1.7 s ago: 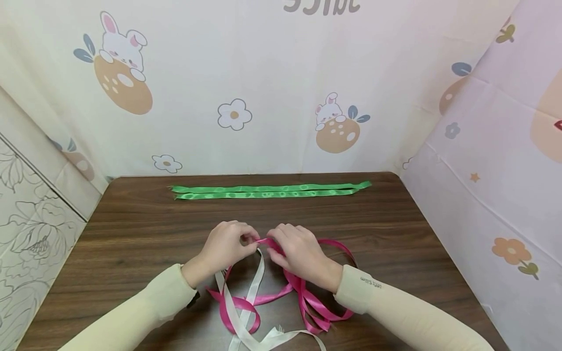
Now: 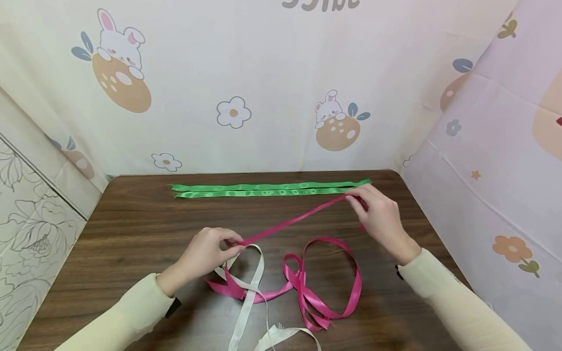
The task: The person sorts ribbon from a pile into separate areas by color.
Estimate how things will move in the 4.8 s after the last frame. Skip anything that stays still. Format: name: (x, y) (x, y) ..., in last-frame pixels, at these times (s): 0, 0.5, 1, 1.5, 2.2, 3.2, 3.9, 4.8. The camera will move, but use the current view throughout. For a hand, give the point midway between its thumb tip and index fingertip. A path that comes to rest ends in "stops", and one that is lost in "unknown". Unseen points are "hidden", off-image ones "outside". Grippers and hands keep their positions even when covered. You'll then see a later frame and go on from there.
pink satin ribbon: (288, 223) (293, 217) (290, 208) (284, 201) (280, 198) (278, 201) stops
left hand: (250, 250) (238, 242) (219, 227) (201, 214) (188, 204) stops
right hand: (356, 197) (377, 194) (386, 191) (389, 189) (389, 191) (381, 196) (376, 200) (373, 201)

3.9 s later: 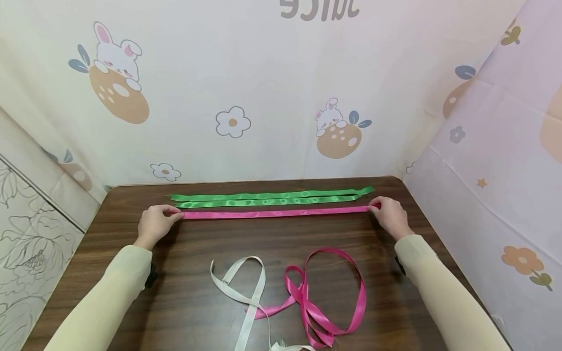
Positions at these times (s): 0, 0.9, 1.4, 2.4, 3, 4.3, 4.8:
left hand: (187, 215) (187, 217) (185, 216) (182, 210) (195, 221) (241, 258) (264, 265)
right hand: (379, 207) (376, 209) (378, 209) (392, 206) (380, 209) (328, 247) (316, 264)

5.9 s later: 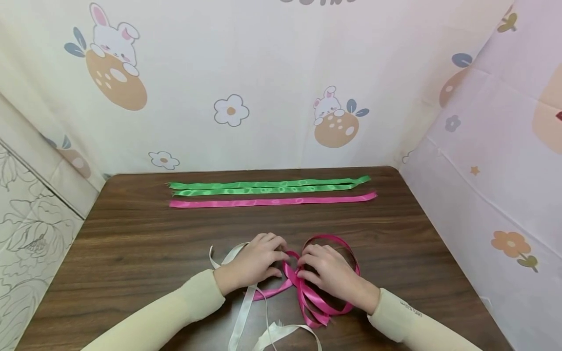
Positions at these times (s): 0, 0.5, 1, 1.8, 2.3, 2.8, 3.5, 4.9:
pink satin ribbon: (287, 264) (287, 263) (286, 265) (287, 257) (289, 242) (287, 225) (277, 212) (271, 204)
left hand: (294, 270) (291, 270) (291, 265) (287, 256) (276, 243) (256, 229) (221, 219) (188, 203)
right hand: (306, 273) (301, 277) (300, 280) (306, 263) (320, 246) (335, 228) (349, 211) (367, 204)

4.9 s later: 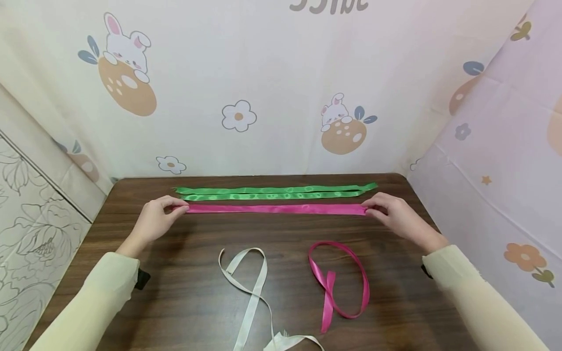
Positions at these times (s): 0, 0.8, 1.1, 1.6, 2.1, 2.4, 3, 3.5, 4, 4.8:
left hand: (194, 208) (200, 211) (201, 212) (200, 212) (200, 215) (199, 215) (195, 215) (192, 212) (206, 215) (253, 221)
right hand: (375, 212) (374, 211) (375, 212) (376, 213) (375, 214) (377, 212) (379, 213) (383, 211) (370, 215) (362, 230)

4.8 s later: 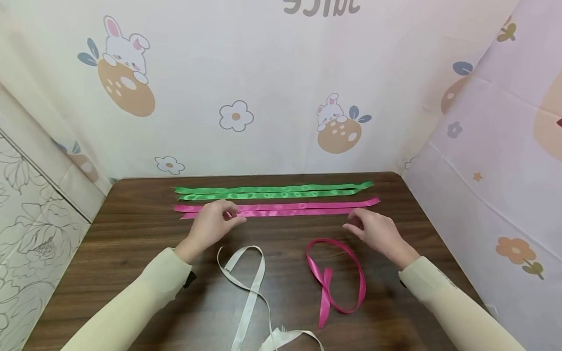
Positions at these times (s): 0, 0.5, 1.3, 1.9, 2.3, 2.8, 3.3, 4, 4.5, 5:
pink satin ribbon: (331, 241) (331, 241) (331, 241) (330, 241) (329, 242) (332, 228) (330, 216) (318, 213) (301, 212) (288, 211)
left hand: (250, 219) (288, 224) (316, 240) (321, 250) (317, 246) (316, 233) (311, 219) (280, 218) (250, 216) (222, 215)
right hand: (357, 226) (356, 234) (353, 243) (351, 249) (355, 243) (360, 232) (363, 221) (369, 215) (368, 212) (364, 212)

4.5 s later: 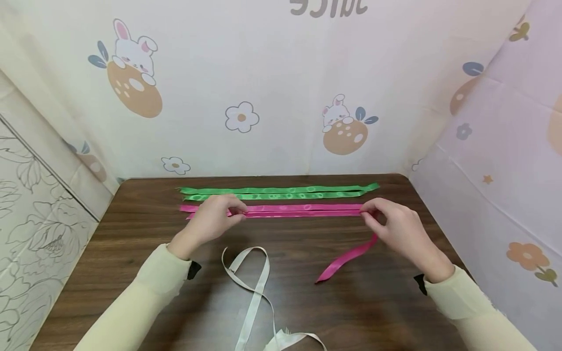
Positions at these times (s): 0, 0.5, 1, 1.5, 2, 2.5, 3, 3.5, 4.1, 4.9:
pink satin ribbon: (306, 214) (292, 212) (284, 212) (283, 216) stops
left hand: (255, 217) (226, 215) (201, 216) (197, 219) (198, 221) (201, 223) (201, 220) (198, 219) (193, 218) (199, 216)
right hand: (374, 214) (370, 214) (376, 214) (381, 215) (383, 217) (379, 219) (379, 219) (380, 218) (387, 214) (393, 207)

